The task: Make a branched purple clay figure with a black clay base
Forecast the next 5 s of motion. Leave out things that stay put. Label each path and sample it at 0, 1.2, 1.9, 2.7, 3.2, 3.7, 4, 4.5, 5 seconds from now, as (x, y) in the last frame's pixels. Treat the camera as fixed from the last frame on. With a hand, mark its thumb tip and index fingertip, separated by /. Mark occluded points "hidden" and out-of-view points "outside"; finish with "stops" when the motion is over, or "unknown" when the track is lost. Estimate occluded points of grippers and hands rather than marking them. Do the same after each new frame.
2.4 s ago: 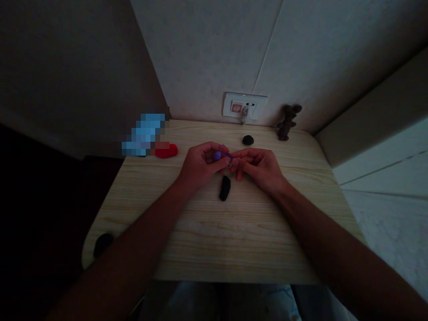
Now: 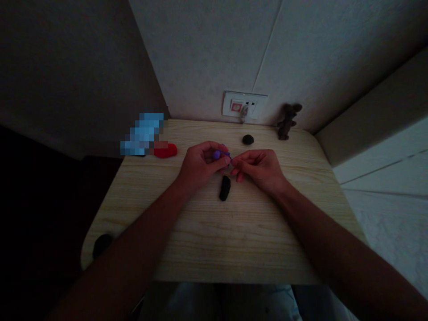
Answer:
purple clay stem: (218, 154) (219, 154) (220, 149) (230, 153) (230, 154) (230, 158) stops
left hand: (235, 160)/(227, 152) (234, 163)/(227, 154) (229, 152)/(227, 149) (237, 161)/(230, 146) (236, 163)/(230, 154) (237, 157)/(229, 156) (234, 156)/(231, 155) (237, 159)/(232, 155) (239, 158)/(231, 156)
right hand: (228, 163)/(231, 165) (228, 165)/(230, 165) (234, 158)/(234, 161) (235, 155)/(235, 158) (233, 155)/(233, 158) (230, 159)/(230, 160) (229, 162)/(232, 159) (230, 162)/(233, 160) (230, 161)/(235, 161)

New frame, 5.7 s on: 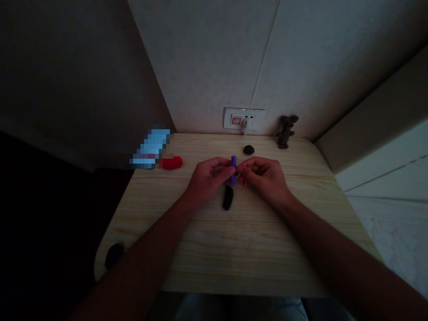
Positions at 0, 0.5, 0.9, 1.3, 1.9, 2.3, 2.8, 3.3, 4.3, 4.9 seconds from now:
right hand: (233, 171)/(237, 171) (234, 169)/(237, 170) (236, 166)/(239, 170) (236, 166)/(238, 170) (229, 179)/(233, 172) (235, 169)/(239, 168) (236, 167)/(241, 169) (235, 167)/(241, 169) (238, 164)/(238, 168) (235, 166)/(235, 169)

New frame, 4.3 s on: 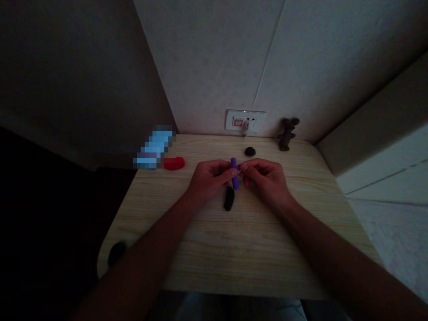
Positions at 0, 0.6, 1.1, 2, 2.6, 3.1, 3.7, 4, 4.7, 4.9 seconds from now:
purple clay stem: (235, 173) (232, 172) (234, 174) (231, 169) (221, 159) (220, 161) (221, 161) (221, 162) (217, 156) (217, 155)
thin purple clay branch: hidden (238, 166) (238, 165) (238, 163) (226, 153) (224, 152) (227, 155) (228, 157) (223, 150) (223, 151)
purple clay lump: hidden hidden hidden hidden (227, 172) (226, 171) (229, 171) (230, 172) (234, 164) (234, 165)
left hand: (242, 171)/(238, 169) (240, 169)/(235, 170) (240, 172)/(238, 169) (236, 166)/(233, 163) (227, 158)/(223, 158) (221, 155)/(203, 157) (224, 156)/(206, 158) (226, 160)/(210, 160) (223, 154)/(219, 155) (223, 158)/(222, 159)
right hand: (240, 165)/(239, 170) (237, 168)/(236, 170) (234, 172)/(236, 168) (236, 172)/(235, 166) (243, 161)/(238, 165) (228, 173)/(227, 162) (232, 172)/(232, 162) (234, 169)/(234, 163) (239, 165)/(240, 155) (239, 166)/(239, 156)

